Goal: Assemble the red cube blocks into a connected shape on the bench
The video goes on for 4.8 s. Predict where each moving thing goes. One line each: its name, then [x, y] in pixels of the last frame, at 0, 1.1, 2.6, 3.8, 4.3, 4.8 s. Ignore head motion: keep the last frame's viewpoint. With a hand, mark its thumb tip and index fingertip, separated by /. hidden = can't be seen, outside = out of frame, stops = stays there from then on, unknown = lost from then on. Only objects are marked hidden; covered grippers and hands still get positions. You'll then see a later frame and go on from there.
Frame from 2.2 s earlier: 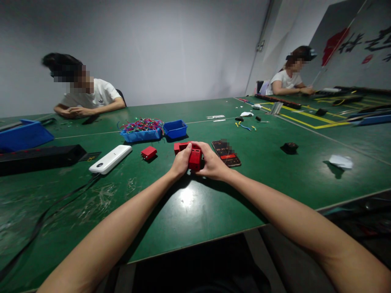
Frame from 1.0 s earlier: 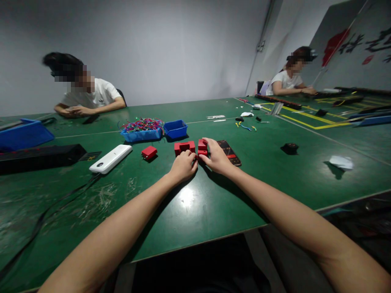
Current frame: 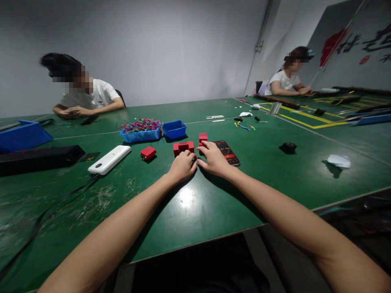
red U-shaped block: [183, 147] [187, 148] [195, 155] stops
left hand: [196, 162]/[197, 160] [189, 158]/[185, 151] [194, 159]/[194, 151] [194, 154]/[193, 147] [195, 155]/[192, 148] [196, 154]/[191, 144]
right hand: [199, 160]/[196, 151] [194, 165]/[191, 157] [198, 162]/[198, 154] [195, 162]/[198, 162] stops

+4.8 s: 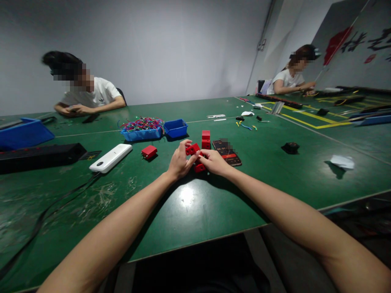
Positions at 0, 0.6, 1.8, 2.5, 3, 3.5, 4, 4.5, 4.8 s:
left hand: [198, 153]/[192, 143] [196, 150]/[195, 158] [193, 151]/[192, 148] [191, 153]/[192, 143] [192, 152]/[189, 140] [198, 155]/[194, 147] [197, 153]/[194, 145] stops
right hand: [197, 156]/[197, 162] [197, 150]/[196, 153] [192, 163]/[191, 154] [192, 165]/[192, 157] [196, 151]/[199, 146] [202, 143]/[203, 144] [200, 146]/[200, 146] stops

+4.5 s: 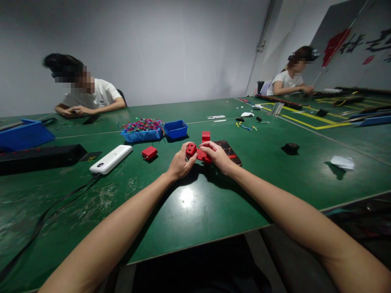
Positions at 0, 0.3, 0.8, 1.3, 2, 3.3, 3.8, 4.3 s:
right hand: [200, 148]/[200, 147] [200, 147]/[201, 148] [200, 148]/[200, 149] [200, 152]/[198, 151] [199, 155]/[196, 150] [201, 149]/[205, 139] [197, 155]/[198, 147] [198, 153]/[199, 156]

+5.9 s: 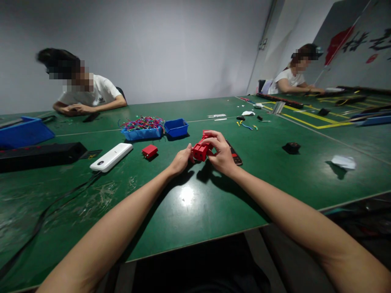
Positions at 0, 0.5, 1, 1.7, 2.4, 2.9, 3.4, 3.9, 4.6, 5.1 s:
left hand: [191, 146]/[197, 160] [196, 151]/[204, 156] [196, 157]/[203, 155] [198, 150]/[197, 154] [196, 151]/[197, 157] [196, 151]/[199, 154] [196, 150]/[197, 155] [196, 151]/[197, 156] [195, 152]/[199, 151] [197, 151]/[199, 157]
right hand: [207, 151]/[202, 146] [203, 151]/[201, 148] [203, 152]/[196, 147] [203, 144]/[203, 148] [201, 146]/[202, 153] [200, 148]/[201, 154] [200, 148]/[200, 153] [199, 149]/[201, 154] [198, 152]/[201, 156] [200, 148]/[202, 152]

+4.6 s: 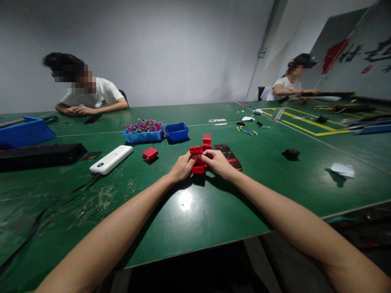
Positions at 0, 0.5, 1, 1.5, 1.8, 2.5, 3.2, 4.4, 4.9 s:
red U-shaped block: [198, 160] [203, 154] [205, 150] [202, 148] [197, 147] [196, 149] [197, 151] stops
left hand: [196, 155]/[200, 155] [197, 154]/[199, 160] [204, 161]/[200, 167] [194, 149]/[195, 157] [185, 143]/[193, 154] [183, 141]/[190, 155] [188, 143]/[193, 150] [194, 149]/[195, 154] [194, 149]/[195, 154]
right hand: [199, 156]/[202, 160] [201, 152]/[203, 155] [202, 151]/[204, 150] [202, 148]/[200, 149] [202, 147]/[198, 151] [199, 150]/[197, 153] [198, 153]/[198, 152] [197, 159]/[200, 153] [198, 159]/[200, 154]

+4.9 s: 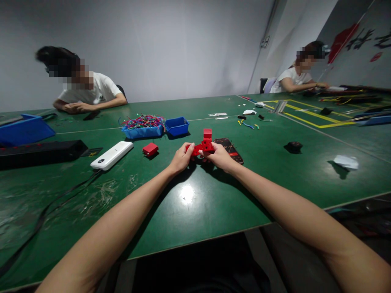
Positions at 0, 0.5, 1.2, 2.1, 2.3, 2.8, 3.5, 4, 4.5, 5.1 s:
red U-shaped block: [199, 148] [200, 148] [200, 148] [201, 151] [203, 152] [205, 152] [202, 155] [199, 159] [198, 160] [191, 153]
thin red square plate: hidden hidden hidden hidden hidden hidden hidden hidden [197, 150] [204, 146]
left hand: [194, 144]/[195, 149] [194, 145]/[195, 150] [195, 146]/[196, 150] [199, 149]/[201, 153] [200, 151]/[202, 159] [184, 142]/[181, 142] [173, 148]/[179, 145] [194, 146]/[194, 145] [202, 149]/[200, 148] [192, 140]/[190, 142]
right hand: [198, 154]/[201, 149] [199, 153]/[201, 149] [199, 154]/[202, 150] [198, 153]/[199, 148] [199, 151]/[201, 145] [200, 148]/[199, 145] [198, 151]/[198, 147] [196, 155]/[197, 150] [196, 156]/[197, 152] [204, 146]/[209, 144]

